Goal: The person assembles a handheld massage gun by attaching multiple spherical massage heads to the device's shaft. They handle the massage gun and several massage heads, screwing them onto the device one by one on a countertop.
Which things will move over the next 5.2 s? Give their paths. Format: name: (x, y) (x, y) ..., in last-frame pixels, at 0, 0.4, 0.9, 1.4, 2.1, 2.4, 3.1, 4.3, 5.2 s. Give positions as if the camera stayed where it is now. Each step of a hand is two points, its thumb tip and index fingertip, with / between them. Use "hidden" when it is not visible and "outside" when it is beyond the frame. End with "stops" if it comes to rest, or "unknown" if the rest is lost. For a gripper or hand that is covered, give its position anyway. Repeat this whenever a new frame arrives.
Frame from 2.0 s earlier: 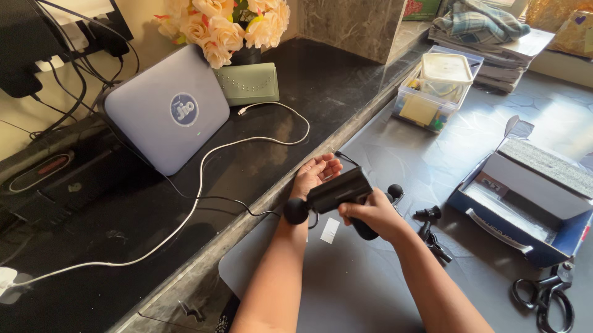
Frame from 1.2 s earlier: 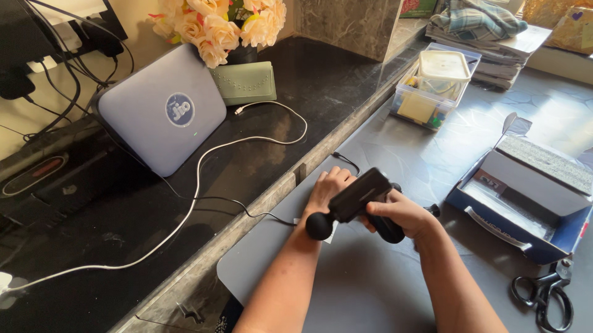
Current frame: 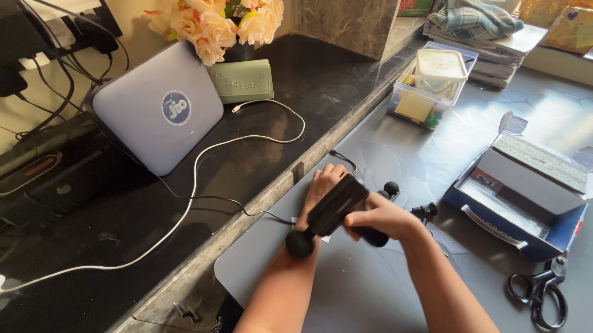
black massage gun: (339, 205) (373, 178) (396, 171) (373, 174) (364, 179) (357, 194) (324, 217) (371, 187) (393, 172)
left hand: (350, 191)/(348, 183) (341, 189)/(350, 181) (365, 198)/(356, 171) (364, 198)/(354, 173) (358, 195)/(358, 171) (353, 206)/(356, 181) (360, 194)/(359, 173) (341, 172)/(344, 168) (336, 166)/(340, 168)
right hand: (348, 220)/(342, 217) (373, 188)/(371, 192) (392, 175)/(393, 184) (371, 185)/(372, 194) (362, 187)/(363, 198) (364, 201)/(355, 207) (335, 227)/(325, 228) (379, 197)/(369, 197) (394, 174)/(390, 180)

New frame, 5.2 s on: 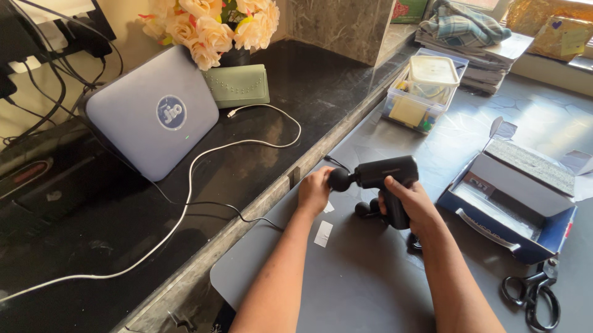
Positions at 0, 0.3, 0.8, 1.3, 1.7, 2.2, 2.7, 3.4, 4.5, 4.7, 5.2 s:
black massage gun: (387, 176) (380, 181) (378, 189) (378, 184) (379, 181) (383, 180) (383, 172) (362, 170) (319, 191) (317, 190) (335, 189)
left hand: (330, 170)/(334, 172) (327, 165)/(332, 169) (333, 174)/(336, 174) (342, 187)/(343, 181) (340, 188)/(343, 182) (338, 192)/(344, 181) (366, 199)/(352, 173) (354, 183)/(350, 161) (333, 221)/(336, 214) (338, 226)/(331, 213) (343, 225)/(329, 198)
right hand: (388, 178)/(383, 184) (378, 188)/(378, 197) (381, 198)/(373, 198) (379, 192)/(375, 196) (377, 191)/(376, 198) (382, 187)/(381, 192) (376, 183)/(380, 188) (351, 184)/(357, 180) (303, 206)/(325, 189) (299, 209)/(324, 187) (315, 209)/(336, 192)

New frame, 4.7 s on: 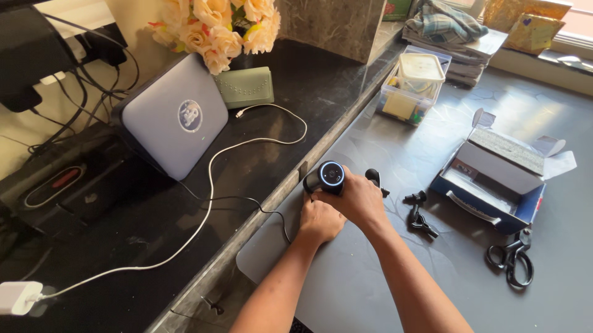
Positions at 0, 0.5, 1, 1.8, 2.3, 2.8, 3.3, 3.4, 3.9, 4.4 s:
black massage gun: (329, 178) (345, 176) (336, 164) (361, 180) (355, 164) (364, 185) (373, 189) (372, 187) (375, 188) (376, 201)
left hand: (346, 209)/(338, 200) (350, 208)/(335, 186) (348, 207)/(335, 186) (348, 206)/(330, 178) (347, 206)/(332, 181) (333, 209)/(332, 179) (325, 201)/(328, 175) (325, 199)/(328, 175) (324, 197)/(331, 178) (336, 193)/(329, 176)
right hand: (314, 195)/(334, 175) (329, 194)/(345, 178) (321, 179)/(341, 166) (346, 197)/(362, 187) (338, 180)/(358, 172) (359, 205)/(367, 209) (360, 204)/(367, 201) (358, 202)/(365, 202) (361, 200)/(365, 202) (371, 218)/(376, 217)

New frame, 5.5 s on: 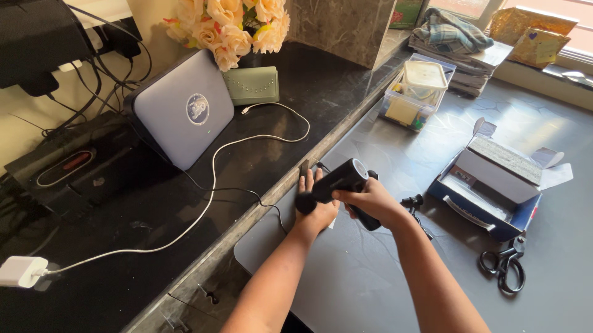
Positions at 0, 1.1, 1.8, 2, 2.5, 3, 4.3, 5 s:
black massage gun: (342, 181) (348, 163) (326, 165) (329, 168) (351, 182) (401, 185) (393, 177) (392, 177)
black charging cable: (262, 204) (262, 204) (262, 204) (262, 204) (262, 204) (262, 204) (273, 203) (287, 190)
left hand: (336, 193)/(328, 172) (347, 197)/(332, 177) (343, 198)/(327, 188) (341, 200)/(329, 196) (340, 199)/(333, 173) (345, 197)/(333, 173) (354, 174)/(354, 172) (386, 189)/(383, 188)
right hand: (335, 196)/(345, 202) (334, 177)/(348, 170) (314, 184)/(332, 173) (319, 189)/(330, 176) (344, 202)/(354, 197) (389, 193)/(391, 191) (377, 193)/(415, 168) (376, 193)/(411, 167)

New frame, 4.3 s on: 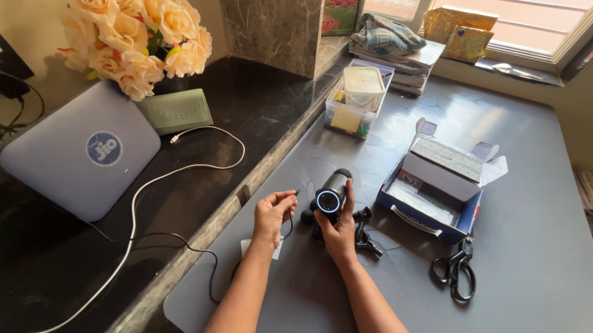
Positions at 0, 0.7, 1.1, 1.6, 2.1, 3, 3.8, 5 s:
black charging cable: (193, 249) (181, 247) (181, 247) (181, 247) (180, 248) (201, 242) stops
left hand: (293, 197)/(294, 194) (319, 213)/(315, 212) (318, 211)/(312, 215) (314, 211)/(310, 213) (315, 211)/(311, 215) (287, 194)/(293, 199) (287, 190)/(290, 180) (292, 201)/(293, 181)
right hand: (318, 214)/(352, 182) (318, 214)/(349, 182) (321, 216)/(346, 180) (319, 215)/(340, 182) (317, 215)/(339, 183) (312, 214)/(343, 183) (340, 208)/(320, 209) (345, 206)/(323, 207)

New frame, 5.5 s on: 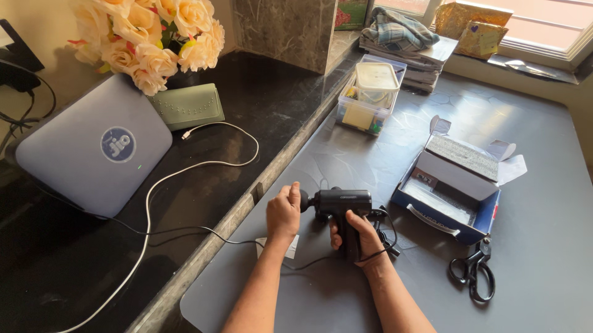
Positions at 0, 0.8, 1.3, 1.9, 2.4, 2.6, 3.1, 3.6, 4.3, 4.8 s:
black massage gun: (343, 205) (343, 202) (346, 200) (339, 205) (345, 200) (343, 199) (347, 200) (347, 201) (352, 196) (341, 206)
left hand: (296, 183)/(296, 195) (310, 188)/(301, 189) (315, 195)/(306, 178) (304, 187)/(305, 180) (311, 190)/(300, 169) (304, 182)/(300, 179) (314, 190)/(298, 173) (307, 183)/(307, 188) (319, 192)/(312, 167) (304, 185)/(305, 191)
right hand: (351, 211)/(336, 213) (348, 209)/(333, 211) (349, 209)/(338, 209) (338, 217)/(332, 213) (346, 207)/(334, 209) (339, 214)/(332, 211) (341, 217)/(334, 209) (348, 219)/(338, 211) (358, 205)/(342, 204) (339, 221)/(334, 219)

